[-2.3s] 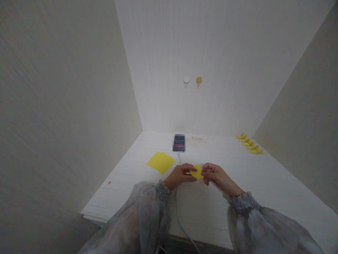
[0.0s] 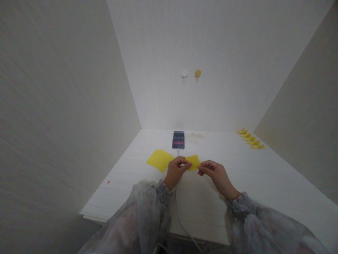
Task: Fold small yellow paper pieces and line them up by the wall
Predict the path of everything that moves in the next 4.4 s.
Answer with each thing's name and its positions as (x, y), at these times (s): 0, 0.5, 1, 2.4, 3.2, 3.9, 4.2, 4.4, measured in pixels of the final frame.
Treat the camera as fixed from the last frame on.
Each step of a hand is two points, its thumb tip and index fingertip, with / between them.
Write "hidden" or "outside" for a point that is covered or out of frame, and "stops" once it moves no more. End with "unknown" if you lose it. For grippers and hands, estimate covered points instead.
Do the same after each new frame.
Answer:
small folded yellow paper: (193, 162) (193, 162) (192, 163) (195, 164) (194, 163) (197, 170) (198, 173) (198, 173)
left hand: (191, 164)/(188, 165) (191, 164)/(187, 164) (189, 164)/(187, 165) (189, 161)/(189, 163) (189, 164)/(186, 166) (189, 171)/(196, 169) (193, 180)/(199, 179) (195, 181)/(199, 180)
right hand: (199, 167)/(201, 168) (200, 167)/(203, 166) (199, 167)/(203, 167) (201, 169)/(203, 167) (200, 169)/(203, 168) (203, 173)/(205, 169) (203, 177)/(205, 172) (202, 177)/(205, 173)

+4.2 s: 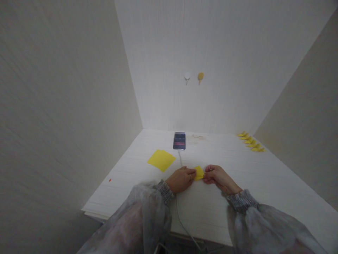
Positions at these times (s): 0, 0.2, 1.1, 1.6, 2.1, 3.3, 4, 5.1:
left hand: (194, 179)/(200, 179) (196, 180)/(200, 179) (193, 180)/(199, 178) (193, 178)/(197, 177) (194, 177)/(197, 177) (193, 173)/(195, 173) (192, 173)/(196, 173) (190, 172)/(193, 170)
right hand: (204, 176)/(206, 172) (203, 176)/(206, 172) (205, 180)/(194, 176) (208, 180)/(199, 177) (212, 180)/(206, 180) (202, 175)/(204, 177) (203, 175)/(205, 177) (197, 174)/(195, 173)

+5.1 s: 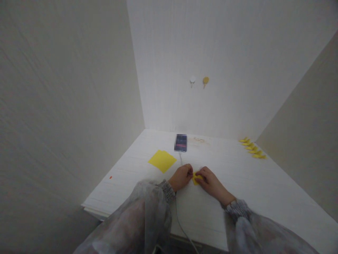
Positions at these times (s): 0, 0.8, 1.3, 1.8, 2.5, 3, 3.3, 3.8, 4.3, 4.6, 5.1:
left hand: (191, 176)/(194, 173) (194, 178)/(195, 181) (192, 176)/(194, 178) (192, 178)/(195, 175) (193, 178)/(197, 179) (196, 179)/(197, 181) (195, 179)/(195, 181) (197, 184)/(198, 178) (197, 183)/(201, 180) (197, 184)/(199, 185) (198, 190)/(200, 186)
right hand: (198, 178)/(196, 176) (197, 177)/(196, 179) (197, 177)/(197, 179) (197, 178)/(197, 177) (202, 179)/(201, 180) (201, 179)/(197, 179) (203, 182)/(198, 183) (203, 187)/(197, 187) (205, 187)/(198, 182) (203, 188)/(201, 184) (204, 184)/(201, 186)

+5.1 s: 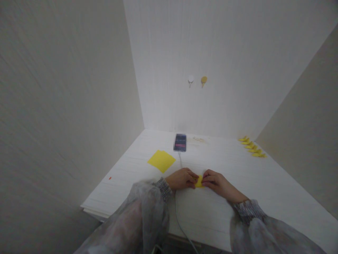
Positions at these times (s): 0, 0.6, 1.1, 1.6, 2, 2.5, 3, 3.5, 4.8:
left hand: (197, 189)/(199, 186) (194, 182)/(198, 184) (193, 182)/(198, 185) (195, 185)/(198, 185) stops
right hand: (203, 184)/(201, 185) (201, 181)/(200, 185) (201, 181)/(200, 185) (200, 179)/(200, 183) (199, 178)/(199, 182) (198, 178)/(198, 181) (199, 177)/(198, 180) (199, 177)/(198, 179) (202, 178)/(199, 181)

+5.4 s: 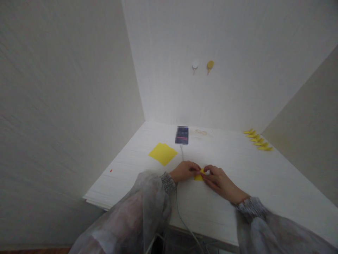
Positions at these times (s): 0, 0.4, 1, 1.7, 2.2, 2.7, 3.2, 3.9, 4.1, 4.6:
left hand: (201, 174)/(202, 174) (205, 177)/(202, 171) (201, 180)/(203, 170) (198, 186)/(203, 169) (196, 175)/(199, 170) (197, 174)/(199, 171) (196, 173)/(198, 171) (196, 173)/(196, 173) (196, 174)/(198, 174) (200, 177)/(201, 175)

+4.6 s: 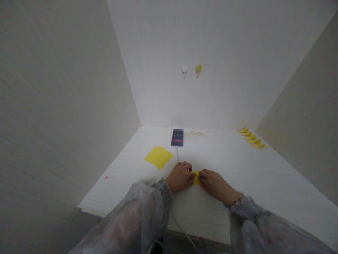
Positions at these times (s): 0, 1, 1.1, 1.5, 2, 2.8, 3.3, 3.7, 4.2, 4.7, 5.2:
left hand: (194, 179)/(195, 176) (193, 178)/(192, 168) (193, 176)/(191, 169) (193, 174)/(190, 170) (194, 173)/(190, 170) (190, 172)/(190, 170) (189, 174)/(191, 172) (190, 182)/(194, 182) (193, 180)/(195, 180) (193, 179)/(190, 171) (194, 177)/(191, 173)
right hand: (200, 179)/(200, 184) (200, 181)/(199, 183) (200, 181)/(199, 183) (199, 182)/(196, 181) (197, 183)/(194, 179) (200, 190)/(192, 180) (204, 193)/(194, 186) (202, 187)/(195, 179) (199, 174)/(197, 168) (197, 173)/(195, 170) (197, 174)/(194, 170)

